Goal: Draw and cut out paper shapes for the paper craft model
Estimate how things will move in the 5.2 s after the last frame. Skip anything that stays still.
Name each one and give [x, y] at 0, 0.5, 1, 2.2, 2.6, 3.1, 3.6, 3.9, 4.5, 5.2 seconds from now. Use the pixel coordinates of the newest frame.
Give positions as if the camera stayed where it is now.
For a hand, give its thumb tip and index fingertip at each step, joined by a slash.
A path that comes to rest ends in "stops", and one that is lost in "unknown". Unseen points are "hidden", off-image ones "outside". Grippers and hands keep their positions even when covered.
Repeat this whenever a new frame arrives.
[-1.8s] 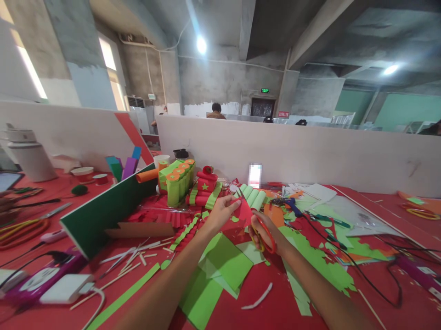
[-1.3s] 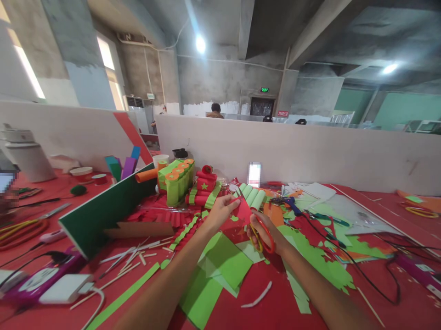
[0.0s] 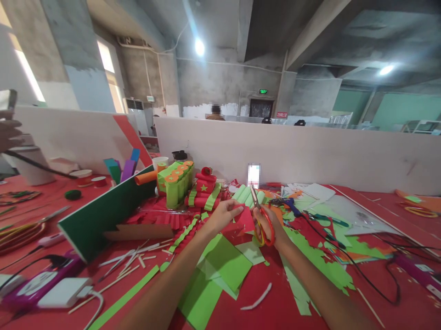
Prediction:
red and yellow handled scissors: [260, 214] [260, 214] [271, 209] [264, 212] [260, 213] [252, 219] stops
small red paper sheet: [245, 219] [240, 228] [251, 205] [245, 206] [231, 194] stops
left hand: [247, 208]/[242, 213] [251, 215]/[245, 215] [248, 214]/[247, 209] [251, 211]/[245, 223] [238, 199]/[240, 209] stops
right hand: [253, 210]/[254, 217] [249, 219]/[251, 212] [261, 205]/[264, 202] [252, 213]/[257, 208] [254, 209]/[252, 211] [247, 217]/[245, 221] stops

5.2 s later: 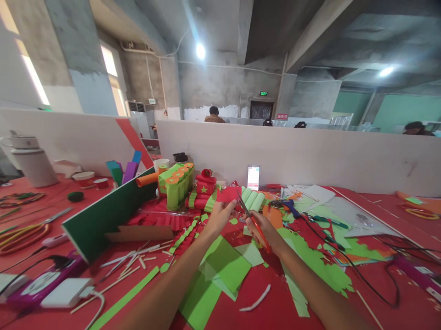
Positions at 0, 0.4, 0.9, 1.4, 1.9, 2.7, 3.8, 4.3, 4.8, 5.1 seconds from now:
right hand: [244, 221]/[245, 223] [245, 222]/[245, 223] [244, 223]/[245, 223] [244, 222]/[245, 222] [247, 218]/[245, 220] [246, 223]/[246, 223] [246, 222]/[247, 224] [247, 220]/[246, 221] [250, 214]/[246, 222] [250, 215]/[246, 222]

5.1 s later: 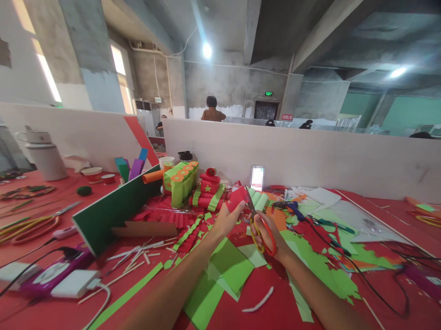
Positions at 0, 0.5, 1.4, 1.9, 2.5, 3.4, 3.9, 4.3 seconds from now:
red and yellow handled scissors: [256, 220] [256, 219] [258, 219] [259, 218] [269, 215] [269, 213] [270, 212] [259, 216]
small red paper sheet: [237, 197] [237, 197] [238, 197] [241, 202] [245, 206] [251, 206] [247, 198] [233, 188]
left hand: [246, 202]/[246, 212] [245, 201]/[245, 210] [244, 203]/[245, 213] [244, 206]/[244, 217] [248, 213]/[245, 223] [248, 211]/[246, 217] [249, 207]/[245, 214] [238, 197]/[234, 205]
right hand: [255, 215]/[250, 222] [253, 216]/[249, 222] [253, 214]/[251, 222] [254, 215]/[255, 223] [265, 207]/[263, 215] [256, 216]/[260, 209] [259, 212]/[262, 207] [252, 220]/[251, 217]

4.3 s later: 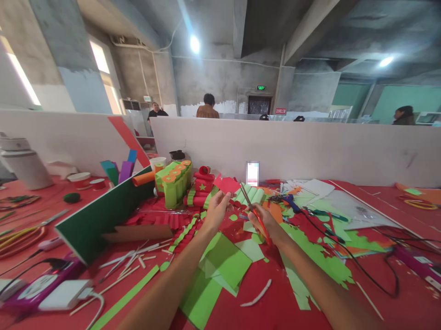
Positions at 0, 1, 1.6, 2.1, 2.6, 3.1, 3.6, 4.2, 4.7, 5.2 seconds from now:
small red paper sheet: [227, 185] [232, 187] [233, 187] [234, 187] [240, 188] stops

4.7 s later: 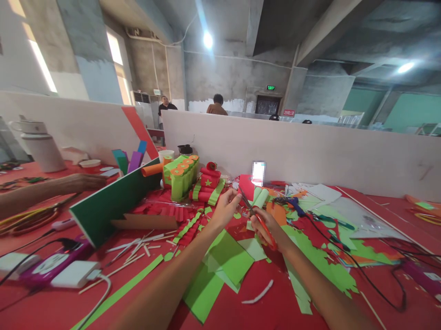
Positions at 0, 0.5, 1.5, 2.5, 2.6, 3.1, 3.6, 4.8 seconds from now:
small red paper sheet: [246, 187] [246, 186] [237, 187] [236, 188] [236, 188] [237, 188] [237, 189] [246, 187]
left hand: [243, 194]/[238, 200] [243, 195]/[238, 201] [244, 196]/[243, 205] [244, 196]/[246, 205] [244, 196]/[246, 205] [244, 197]/[244, 206] [244, 200]/[242, 210] [243, 194]/[240, 200]

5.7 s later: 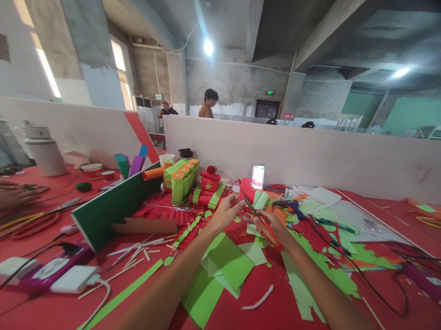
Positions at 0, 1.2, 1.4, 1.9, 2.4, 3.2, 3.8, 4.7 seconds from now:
small red paper sheet: [247, 190] [251, 197] [251, 197] [251, 198] [251, 199] [252, 201] stops

